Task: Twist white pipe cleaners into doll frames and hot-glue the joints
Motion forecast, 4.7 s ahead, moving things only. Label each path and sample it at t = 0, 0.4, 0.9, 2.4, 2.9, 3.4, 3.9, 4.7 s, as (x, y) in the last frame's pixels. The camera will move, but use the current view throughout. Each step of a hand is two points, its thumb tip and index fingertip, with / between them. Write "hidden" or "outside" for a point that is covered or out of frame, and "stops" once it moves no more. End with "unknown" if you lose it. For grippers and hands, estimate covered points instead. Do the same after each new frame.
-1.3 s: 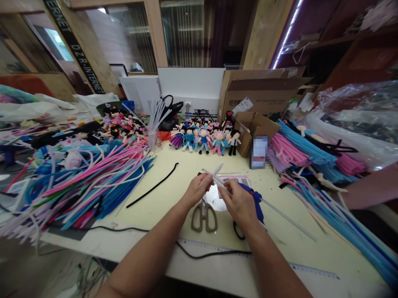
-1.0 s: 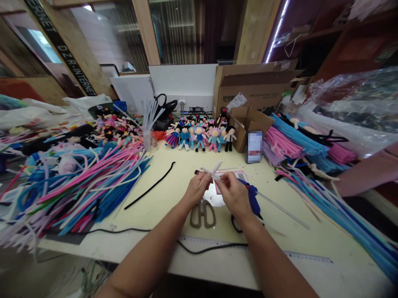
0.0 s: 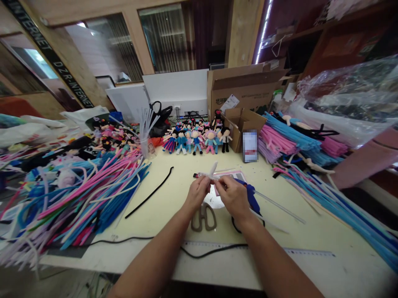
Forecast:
white pipe cleaner doll frame: (211, 177) (211, 177) (211, 177) (212, 177) (213, 180) (216, 187) (217, 181) (210, 178)
left hand: (209, 177)/(211, 185) (208, 176)/(209, 184) (208, 176)/(209, 183) (210, 178)/(209, 184) (212, 181)/(211, 189) (215, 187)/(213, 195) (216, 185)/(216, 182) (213, 179)/(211, 180)
right hand: (216, 180)/(219, 187) (215, 180)/(220, 187) (216, 180)/(220, 188) (216, 180)/(215, 180) (218, 183)/(215, 182) (217, 188)/(213, 178) (218, 183)/(216, 179) (217, 180)/(217, 182)

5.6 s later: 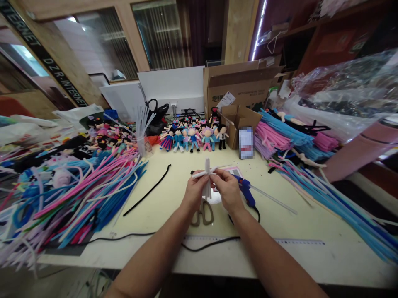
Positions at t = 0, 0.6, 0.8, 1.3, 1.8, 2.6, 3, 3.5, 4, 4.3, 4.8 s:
white pipe cleaner doll frame: (207, 173) (206, 174) (206, 174) (209, 175) (212, 181) (212, 181) (210, 175) stops
left hand: (210, 176)/(209, 176) (208, 176)/(207, 178) (207, 176)/(207, 178) (210, 178)/(210, 181) (211, 185)/(211, 188) (214, 184)/(215, 182) (211, 179)/(211, 177) stops
right hand: (211, 175)/(210, 171) (212, 175)/(212, 175) (211, 175)/(211, 176) (214, 176)/(212, 175) (214, 180)/(214, 179) (215, 180)/(212, 175) (215, 177)/(217, 175) (215, 176)/(216, 179) (213, 176)/(211, 174) stops

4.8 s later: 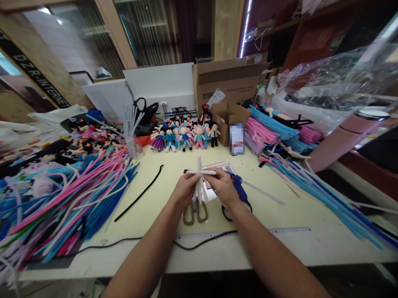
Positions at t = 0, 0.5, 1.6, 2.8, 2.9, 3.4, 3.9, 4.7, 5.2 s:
white pipe cleaner doll frame: (200, 173) (201, 174) (200, 179) (202, 177) (202, 176) (200, 174) (198, 182) (192, 191) (204, 171)
left hand: (202, 175)/(200, 175) (195, 170)/(200, 171) (200, 181)/(204, 174) (203, 181)/(201, 179) (202, 180)/(199, 177) (202, 176)/(197, 173) (189, 142)/(189, 136) (227, 135)/(236, 126) (175, 156)/(186, 162)
right hand: (204, 176)/(202, 171) (205, 176)/(201, 174) (205, 180)/(205, 180) (206, 181)/(206, 178) (207, 178)/(205, 178) (204, 175)/(206, 182) (198, 181)/(201, 184) (192, 191)/(191, 193) (207, 171)/(207, 178)

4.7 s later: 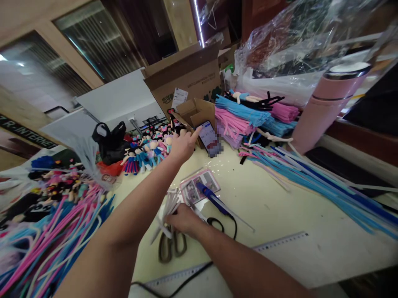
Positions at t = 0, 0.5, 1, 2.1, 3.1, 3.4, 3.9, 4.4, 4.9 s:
white pipe cleaner doll frame: (165, 220) (162, 202) (148, 210) (159, 205) (162, 203) stops
left hand: (192, 142)/(200, 128) (122, 195)/(148, 190) (145, 217)/(150, 204) (157, 207)/(161, 200) (163, 210)/(165, 203) (165, 209)/(166, 204) (163, 210)/(164, 207) (162, 210)/(166, 205) (157, 213)/(148, 197)
right hand: (166, 221)/(166, 222) (165, 201)/(170, 207) (147, 211)/(156, 213) (160, 213)/(162, 205) (164, 204)/(171, 207) (162, 204)/(168, 207) (162, 206)/(169, 207) (162, 206)/(169, 207) (164, 202)/(169, 200)

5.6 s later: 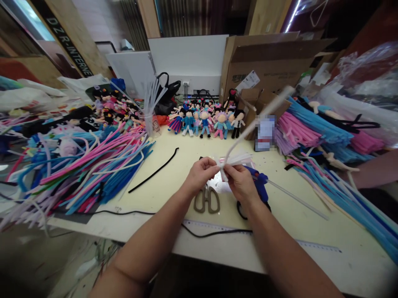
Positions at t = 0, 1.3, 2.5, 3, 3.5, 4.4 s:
white pipe cleaner doll frame: (223, 166) (218, 172) (221, 167) (223, 168) (224, 166) (225, 165)
left hand: (222, 167)/(216, 169) (218, 166)/(218, 165) (218, 161)/(224, 179) (222, 168)/(220, 174) (221, 165)/(216, 170) (223, 171)/(220, 170)

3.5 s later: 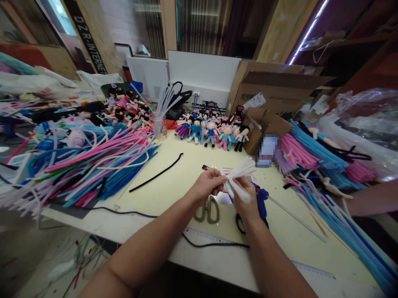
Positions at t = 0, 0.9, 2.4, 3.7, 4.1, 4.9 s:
left hand: (228, 176)/(222, 180) (229, 181)/(226, 180) (224, 178)/(230, 176) (225, 179)/(227, 180) (224, 179)/(226, 178) (224, 177)/(224, 174)

